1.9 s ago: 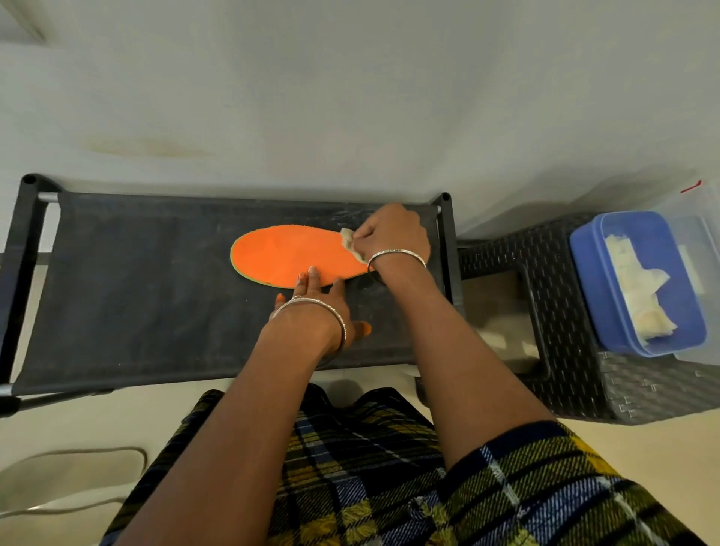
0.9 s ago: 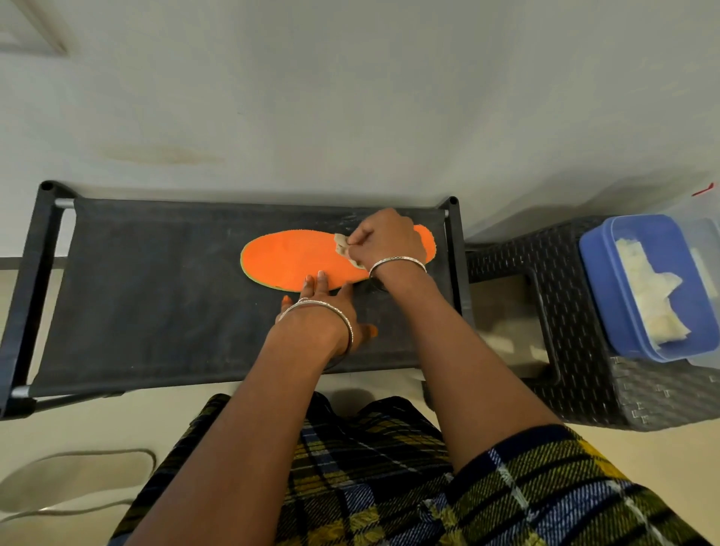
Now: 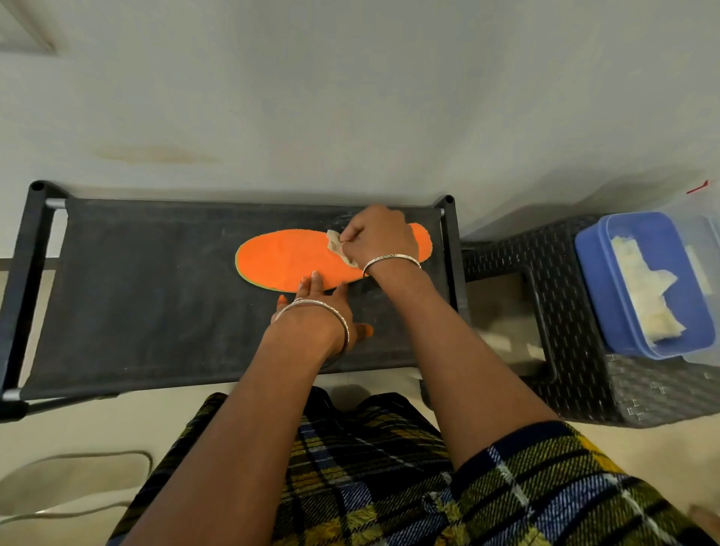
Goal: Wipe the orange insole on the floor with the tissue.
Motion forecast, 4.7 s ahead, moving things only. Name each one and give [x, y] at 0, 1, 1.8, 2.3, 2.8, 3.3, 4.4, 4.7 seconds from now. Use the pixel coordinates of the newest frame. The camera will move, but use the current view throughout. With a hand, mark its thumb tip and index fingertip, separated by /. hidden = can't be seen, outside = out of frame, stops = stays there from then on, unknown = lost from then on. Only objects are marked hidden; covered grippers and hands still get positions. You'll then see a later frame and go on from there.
crumpled tissue: [338, 245] [342, 245] [378, 230] [386, 234] [385, 235] [385, 240] [388, 238] [337, 265]
right hand: [344, 241]/[342, 243] [344, 242]/[349, 242] [378, 231]/[389, 228] [381, 227]/[398, 228] [373, 225]/[393, 232] [378, 233]/[401, 232] [398, 235]/[413, 224] [336, 261]/[338, 259]

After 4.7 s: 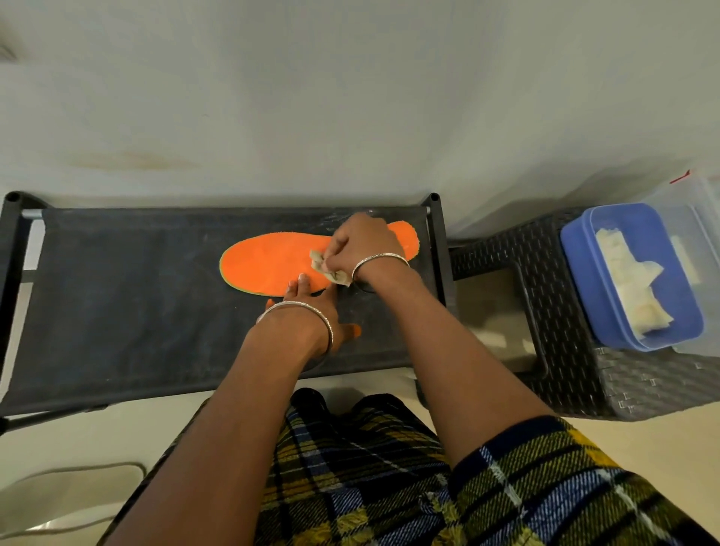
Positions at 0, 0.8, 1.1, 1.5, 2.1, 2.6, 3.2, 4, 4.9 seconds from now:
crumpled tissue: [326, 267] [342, 243] [356, 234] [349, 238] [377, 236] [375, 237] [369, 239] [338, 262] [318, 265]
left hand: [355, 326]/[338, 275] [353, 325]/[326, 274] [353, 326]/[326, 275] [354, 326]/[328, 275] [355, 325]/[327, 275] [355, 326]/[332, 276] [355, 326]/[333, 274] [350, 328]/[334, 276] [350, 341]/[325, 284]
right hand: [325, 263]/[327, 261] [336, 238]/[348, 240] [351, 228]/[363, 234] [344, 229]/[358, 238] [384, 233]/[398, 228] [381, 237]/[392, 233] [375, 239]/[383, 231] [340, 255]/[342, 256] [321, 261]/[322, 259]

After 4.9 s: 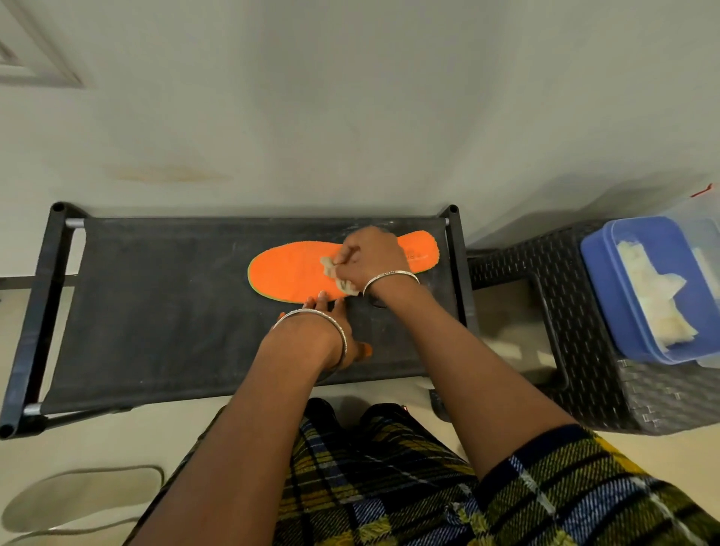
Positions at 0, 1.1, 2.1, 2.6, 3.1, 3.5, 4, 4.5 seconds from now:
crumpled tissue: [335, 274] [339, 257] [390, 245] [353, 255] [351, 254] [367, 243] [385, 237] [392, 236]
orange insole: [333, 268] [330, 267] [329, 268] [320, 271] stops
right hand: [338, 269]/[339, 267] [341, 253]/[344, 255] [388, 237]/[401, 238] [350, 246]/[362, 255] [351, 256]/[357, 255] [364, 239]/[374, 247] [387, 238]/[389, 238] [397, 236]/[400, 237]

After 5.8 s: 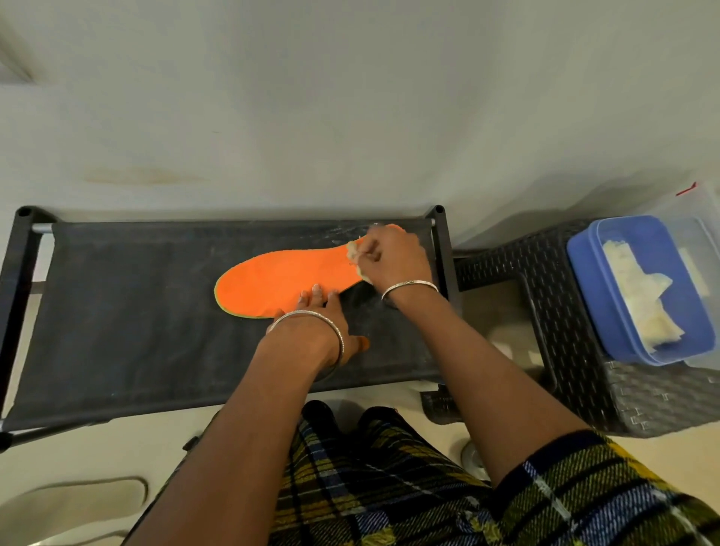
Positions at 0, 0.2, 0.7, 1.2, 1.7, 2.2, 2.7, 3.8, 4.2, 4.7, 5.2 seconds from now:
crumpled tissue: [354, 254] [350, 257] [334, 260] [334, 258] [333, 262] [335, 263] [339, 260] [357, 259] [375, 260] [390, 234] [393, 229]
right hand: [360, 254]/[363, 259] [355, 257]/[358, 258] [347, 257]/[340, 254] [335, 257]/[339, 258] [329, 258]/[338, 262] [329, 259]/[338, 260] [338, 255]/[344, 258] [355, 252]/[365, 259] [376, 251]/[378, 259] [391, 233]/[394, 236] [403, 228]/[403, 230]

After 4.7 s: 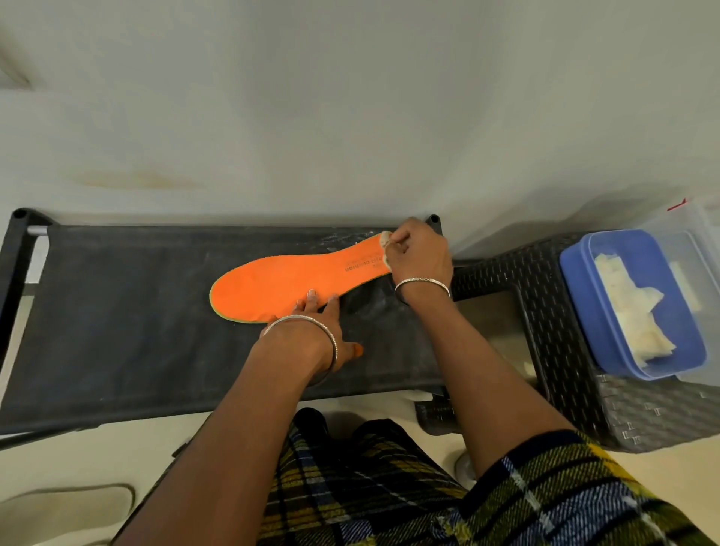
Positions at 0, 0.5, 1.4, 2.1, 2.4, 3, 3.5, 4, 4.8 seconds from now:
crumpled tissue: [386, 243] [389, 238] [398, 238] [389, 236] [409, 224] [352, 250] [365, 247] [352, 255] [374, 248]
right hand: [386, 242]/[389, 245] [398, 237]/[398, 239] [402, 238]/[402, 238] [395, 236]/[396, 236] [413, 226]/[414, 227] [366, 253]/[356, 240] [382, 245]/[371, 237] [370, 245]/[360, 243] [385, 242]/[378, 240]

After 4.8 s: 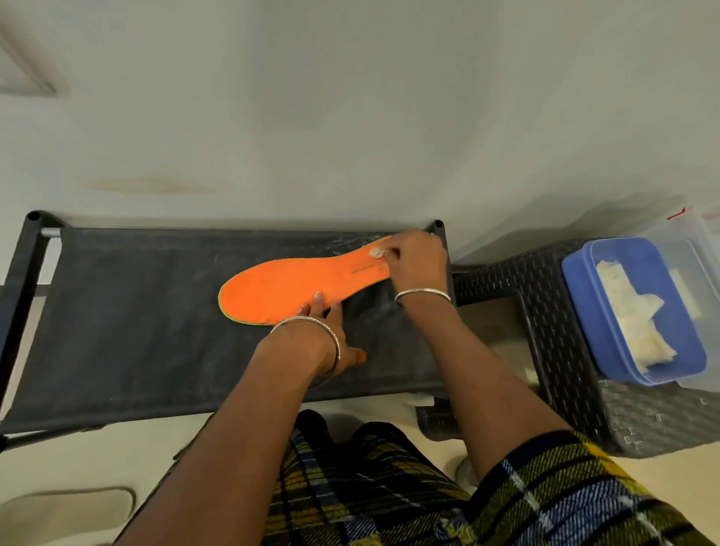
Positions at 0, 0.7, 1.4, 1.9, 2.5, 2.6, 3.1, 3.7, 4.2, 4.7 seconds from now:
crumpled tissue: [378, 252] [369, 265] [338, 284] [337, 284] [346, 283] [379, 271] [364, 284] [377, 269] [353, 266] [342, 261]
right hand: [389, 247]/[382, 245] [383, 258]/[375, 254] [352, 275]/[340, 275] [351, 277]/[341, 277] [359, 277]/[348, 277] [389, 266]/[381, 264] [376, 276]/[367, 275] [386, 263]/[379, 261] [367, 262]/[360, 260] [356, 255]/[347, 252]

